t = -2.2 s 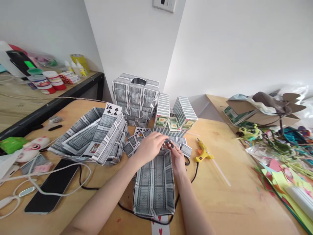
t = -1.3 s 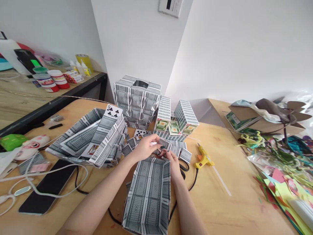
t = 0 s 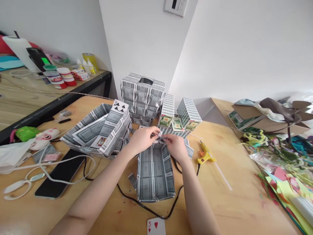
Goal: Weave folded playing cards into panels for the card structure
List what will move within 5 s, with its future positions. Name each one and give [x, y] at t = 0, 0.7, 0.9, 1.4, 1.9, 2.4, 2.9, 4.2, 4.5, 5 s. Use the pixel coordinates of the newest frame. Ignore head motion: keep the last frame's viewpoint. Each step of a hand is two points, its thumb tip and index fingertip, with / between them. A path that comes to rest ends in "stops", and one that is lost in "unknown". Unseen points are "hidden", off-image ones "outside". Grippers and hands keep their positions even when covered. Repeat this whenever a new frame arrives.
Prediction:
woven playing-card tray: [155, 173] [160, 175] [160, 175] [160, 175] [160, 175] [160, 175] [157, 173] [152, 169] [153, 169] [152, 165]
folded playing-card strip: [161, 137] [176, 130] [177, 129] [188, 128] [186, 130] [178, 134] [168, 135] [164, 135] [164, 136] [162, 139]
three of hearts playing card: [156, 227] [159, 189] [160, 180] [162, 160] [152, 140] [145, 127] stops
black power cord: [149, 210] [149, 210] [149, 210] [155, 209] [160, 208] [159, 220] [145, 217] stops
left hand: [158, 136]/[160, 132] outside outside [168, 156]/[168, 162] [158, 150]/[159, 140] [154, 228]/[148, 225] [151, 156]/[154, 142] [155, 144]/[157, 144] stops
right hand: [166, 138]/[161, 138] [181, 134]/[179, 131] [181, 134]/[180, 131] [188, 132]/[188, 127] [186, 133]/[186, 130] [179, 137]/[179, 134] [172, 137]/[170, 135] [171, 138]/[168, 137] [169, 138]/[166, 137] [167, 141]/[164, 139]

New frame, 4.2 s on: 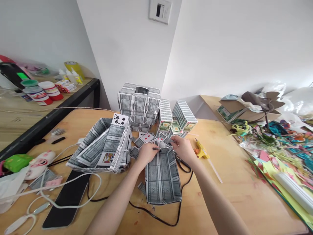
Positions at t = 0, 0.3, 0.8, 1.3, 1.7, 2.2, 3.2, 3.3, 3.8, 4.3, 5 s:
folded playing-card strip: [167, 140] [167, 142] [165, 144] [164, 145] [164, 146] [164, 147] [162, 147] stops
right hand: [173, 143]/[170, 141] [172, 143]/[169, 142] [170, 145]/[167, 144] [170, 146]/[167, 146] [169, 146]/[168, 147] [170, 147]/[169, 148] [168, 147]/[167, 150] [168, 147]/[167, 149] [169, 146]/[168, 148] [169, 146]/[167, 148] [167, 147]/[167, 151]

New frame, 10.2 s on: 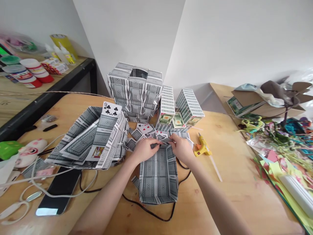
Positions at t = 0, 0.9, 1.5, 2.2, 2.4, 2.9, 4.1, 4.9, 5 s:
woven playing-card tray: [158, 174] [159, 174] [159, 174] [158, 176] [157, 177] [157, 178] [161, 182] stops
folded playing-card strip: [166, 140] [162, 141] [160, 142] [160, 143] [160, 143] [160, 143] [165, 146] stops
right hand: [171, 142]/[169, 141] [173, 143]/[170, 143] [168, 144]/[164, 145] [165, 145]/[165, 146] [165, 145]/[165, 147] [167, 145]/[166, 147] [171, 149]/[165, 144] [169, 148]/[163, 141] [168, 150]/[163, 142]

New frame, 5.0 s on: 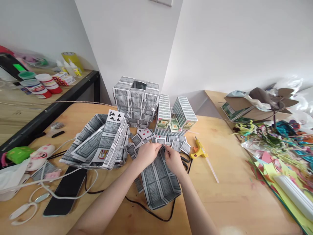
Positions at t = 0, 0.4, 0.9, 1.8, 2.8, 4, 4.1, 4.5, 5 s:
small folded playing card: hidden hidden hidden hidden hidden [168, 139] [165, 142] [158, 140] [153, 147]
left hand: [161, 148]/[161, 147] [157, 149]/[155, 153] [153, 154]/[154, 144] [154, 149]/[155, 150] unknown
right hand: [167, 152]/[162, 145] [166, 154]/[161, 146] [167, 156]/[162, 144] [168, 159]/[164, 148] [169, 157]/[165, 150] [167, 144]/[168, 136] [168, 144]/[170, 136] [163, 147]/[162, 140] [159, 150]/[153, 149]

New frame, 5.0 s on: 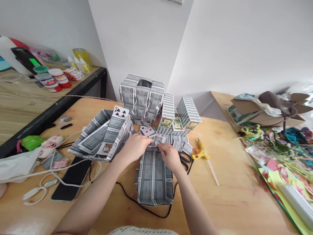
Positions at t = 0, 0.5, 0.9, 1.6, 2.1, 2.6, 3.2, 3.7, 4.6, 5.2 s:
small folded playing card: [155, 144] [154, 145] [154, 145] [154, 146] [155, 146] [156, 146] [156, 147] [155, 148] [148, 149] [149, 150]
left hand: [149, 143]/[154, 142] [146, 142]/[153, 140] [146, 144]/[154, 143] [145, 143]/[152, 141] [149, 145]/[151, 147] [152, 146]/[154, 147] [151, 147]/[155, 147] [151, 147]/[153, 148] [144, 155]/[146, 145] [144, 154]/[148, 151]
right hand: [161, 148]/[154, 147] [160, 148]/[155, 146] [160, 148]/[155, 146] [161, 148]/[155, 147] [160, 148]/[156, 147] [161, 148]/[156, 147] [160, 149]/[156, 149] [160, 150]/[156, 150] [157, 150]/[151, 148] [157, 151]/[152, 153]

